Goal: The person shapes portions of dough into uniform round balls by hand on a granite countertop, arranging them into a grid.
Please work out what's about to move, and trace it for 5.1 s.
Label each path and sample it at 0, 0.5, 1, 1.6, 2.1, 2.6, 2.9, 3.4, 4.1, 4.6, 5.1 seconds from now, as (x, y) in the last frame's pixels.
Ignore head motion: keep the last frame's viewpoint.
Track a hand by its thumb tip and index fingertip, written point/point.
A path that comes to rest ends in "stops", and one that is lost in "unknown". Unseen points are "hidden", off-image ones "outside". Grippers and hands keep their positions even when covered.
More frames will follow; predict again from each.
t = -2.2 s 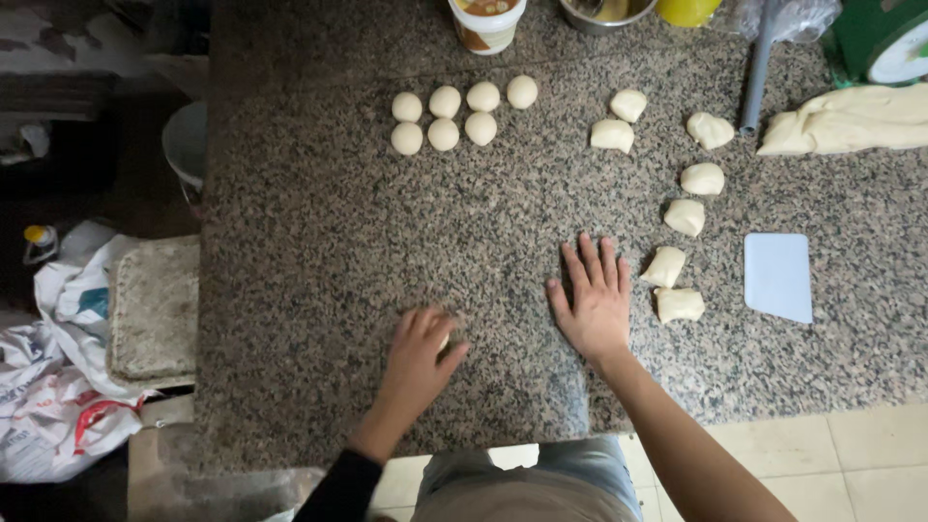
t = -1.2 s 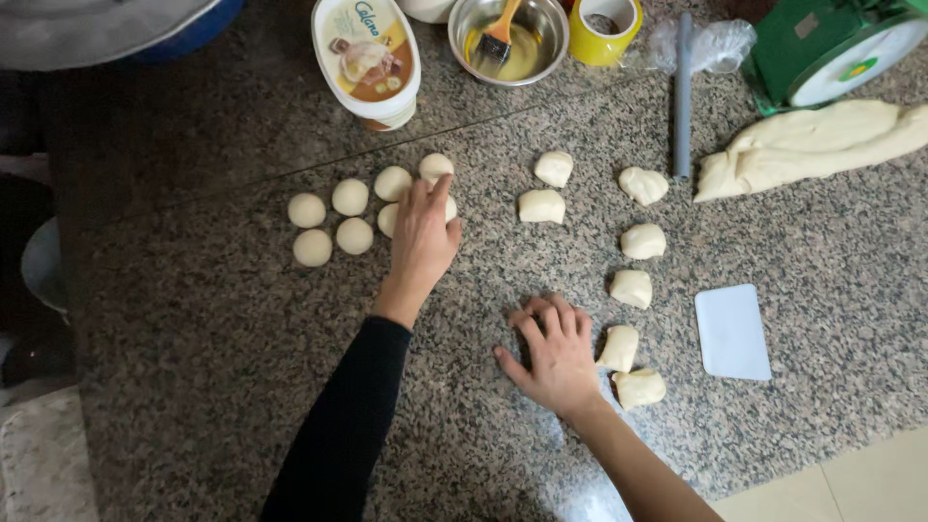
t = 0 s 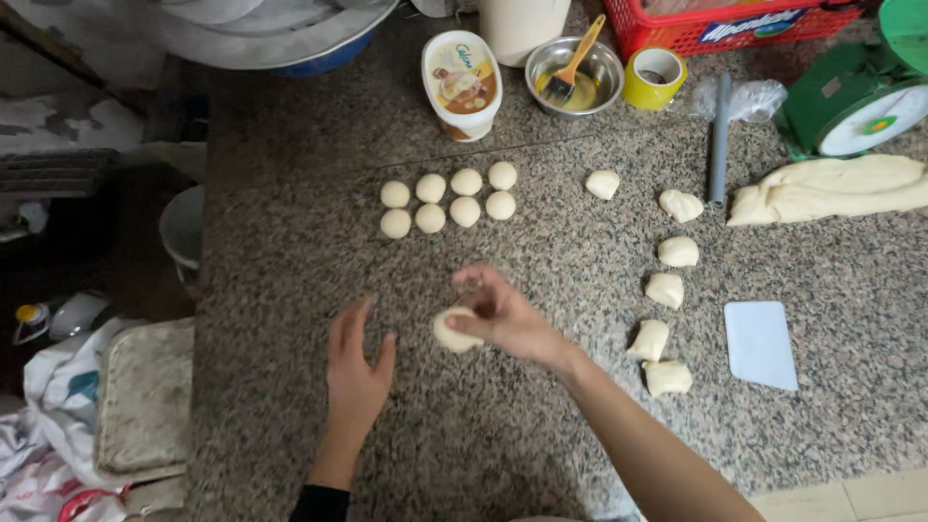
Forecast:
small pale dough piece: (458, 329) hidden hidden hidden hidden hidden hidden hidden (428, 340) hidden hidden
left hand: (392, 335)/(368, 300) (488, 338)/(479, 338) (483, 326)/(465, 335) (484, 379)/(471, 373) (472, 372)/(461, 364) (459, 366)/(449, 367) (473, 348)/(460, 357) (472, 376)/(463, 378) (449, 331)/(438, 333) (462, 340)/(450, 345) (478, 384)/(459, 387)
right hand: (457, 322)/(456, 292) (522, 347)/(527, 315) (531, 359)/(533, 320) stops

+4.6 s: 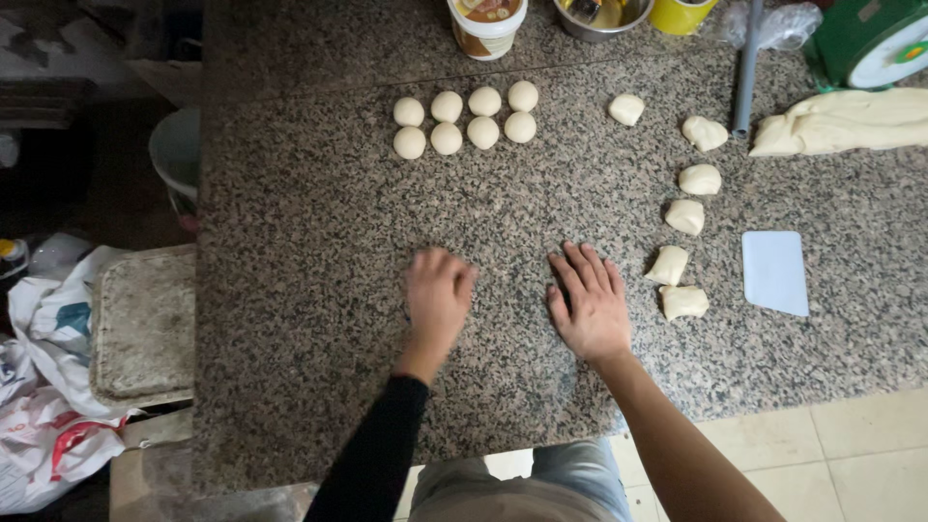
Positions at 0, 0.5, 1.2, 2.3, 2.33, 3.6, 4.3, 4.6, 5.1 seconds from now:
small pale dough piece: hidden hidden (424, 302) hidden hidden (408, 210) (409, 176) stops
left hand: (478, 273)/(465, 279) (495, 315)/(475, 318) (453, 295)/(440, 292) (474, 327)/(460, 324) (467, 326)/(454, 322) (423, 220)/(399, 164) (421, 184)/(396, 133) (434, 196)/(396, 141) (488, 263)/(479, 219)
right hand: (552, 291)/(556, 255) (551, 292)/(555, 255) (551, 292)/(554, 256) (551, 292)/(555, 256) (551, 292)/(555, 256) (513, 277)/(532, 226) (507, 271)/(529, 222) (518, 272)/(530, 224) (673, 270)/(664, 231)

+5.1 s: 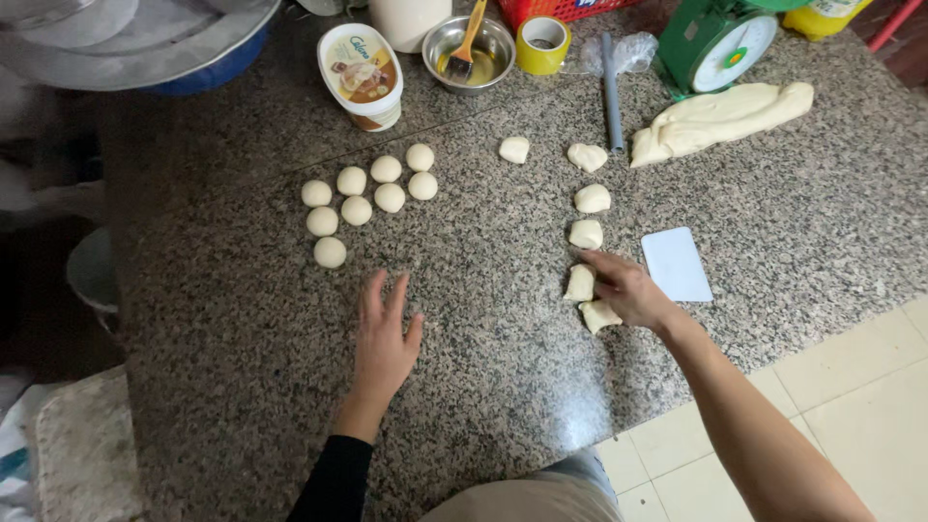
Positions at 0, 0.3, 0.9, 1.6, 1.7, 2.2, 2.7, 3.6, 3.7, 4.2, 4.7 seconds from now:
small pale dough piece: (580, 283) (541, 298) (425, 331) hidden hidden hidden hidden hidden hidden hidden (379, 347)
left hand: (420, 315)/(403, 275) (412, 334)/(396, 293) (376, 339)/(357, 309) (425, 296)/(409, 302) (441, 305)/(423, 311) (441, 313)/(426, 321) (444, 330)/(431, 331) (436, 321)/(424, 322) (428, 342)/(418, 341) (415, 342)/(409, 344) (403, 334)/(393, 337)
right hand: (592, 284)/(575, 251) (530, 297)/(528, 290) (425, 319)/(423, 299) (475, 305)/(471, 270) stops

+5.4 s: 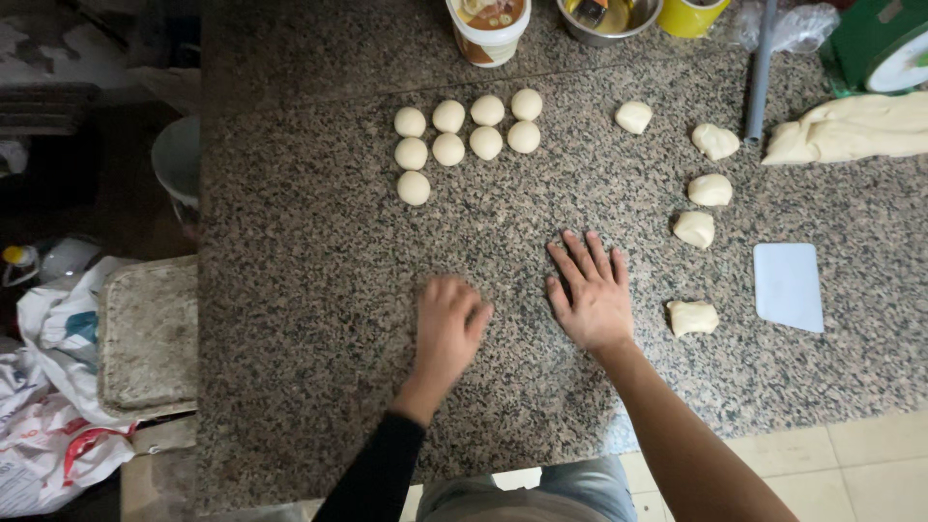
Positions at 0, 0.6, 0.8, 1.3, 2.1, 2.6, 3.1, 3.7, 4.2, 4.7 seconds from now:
small pale dough piece: (436, 316) (432, 326) (437, 296) (452, 208) (455, 184) stops
small pale dough piece: (692, 319) (692, 319) (692, 319) (692, 319) (692, 319) (678, 303) (493, 302) hidden hidden hidden
left hand: (488, 306)/(474, 303) (457, 322)/(439, 313) (472, 326)/(459, 309) (467, 222)/(456, 178) (470, 193)/(446, 139) (525, 265)/(508, 220) (435, 286)/(409, 248) (523, 321)/(504, 316) (502, 306)/(490, 299) (492, 301)/(483, 297)
right hand: (552, 280)/(555, 243) (550, 283)/(554, 244) (551, 283)/(555, 245) (549, 283)/(552, 245) (574, 272)/(578, 242) (665, 303)/(683, 292) (492, 304)/(494, 275) (550, 281)/(561, 243) stops

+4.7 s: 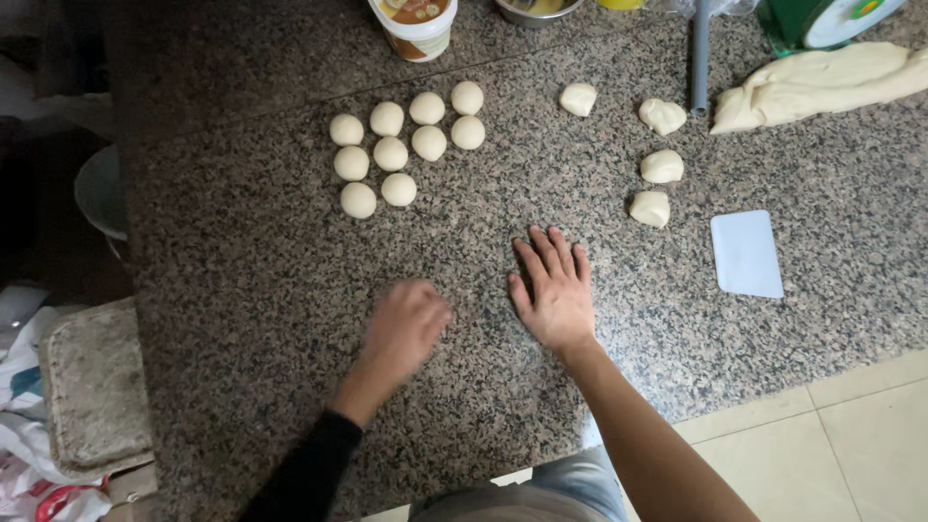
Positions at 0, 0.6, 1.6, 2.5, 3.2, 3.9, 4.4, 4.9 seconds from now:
small pale dough piece: hidden (403, 271) hidden hidden (398, 361) (457, 200) (444, 184) (451, 175)
small pale dough piece: (650, 209) (650, 209) (650, 209) (650, 209) (650, 209) (640, 208) (615, 209) (597, 270)
left hand: (457, 309)/(449, 305) (429, 264)/(415, 267) (437, 265)/(426, 268) (447, 294)/(432, 297) (420, 340)/(400, 338) (474, 204)/(444, 166) (459, 190)/(424, 151) (527, 237)/(507, 206)
right hand: (513, 278)/(520, 241) (514, 280)/(522, 242) (511, 283)/(519, 245) (512, 282)/(520, 243) (542, 307)/(534, 275) (629, 219)/(633, 189) (608, 216)/(616, 188) (588, 261)/(572, 232)

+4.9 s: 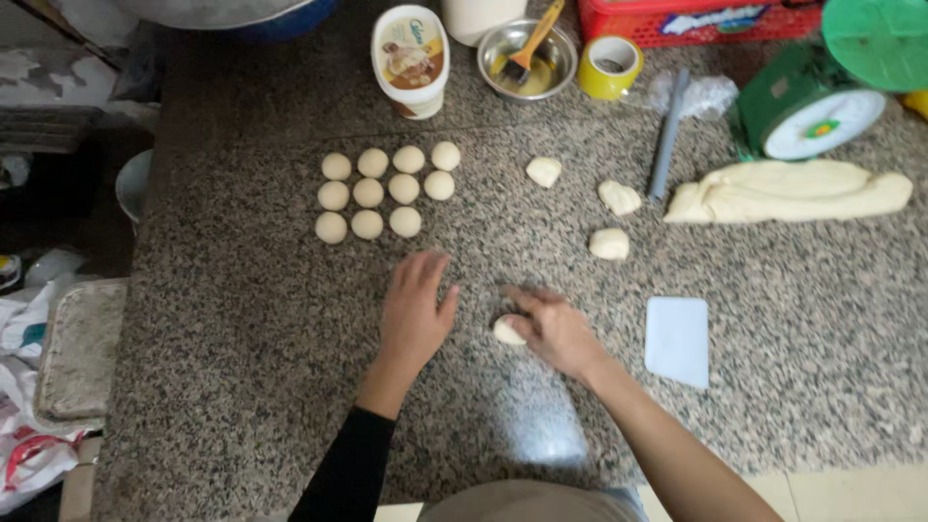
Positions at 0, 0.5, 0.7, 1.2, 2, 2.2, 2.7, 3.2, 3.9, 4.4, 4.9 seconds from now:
small pale dough piece: (510, 329) hidden hidden hidden (489, 283) (488, 292) (488, 314) (487, 338) hidden hidden (469, 351)
left hand: (455, 286)/(443, 255) (526, 336)/(514, 330) (543, 294)/(528, 294) (531, 295)/(519, 300) (507, 279)/(496, 280) (530, 336)/(517, 337) (515, 339)/(508, 336) (509, 338)/(497, 333) (518, 317)/(500, 318) (514, 349)/(499, 338) (482, 367)/(478, 334)
right hand: (511, 320)/(505, 291) (570, 319)/(571, 287) stops

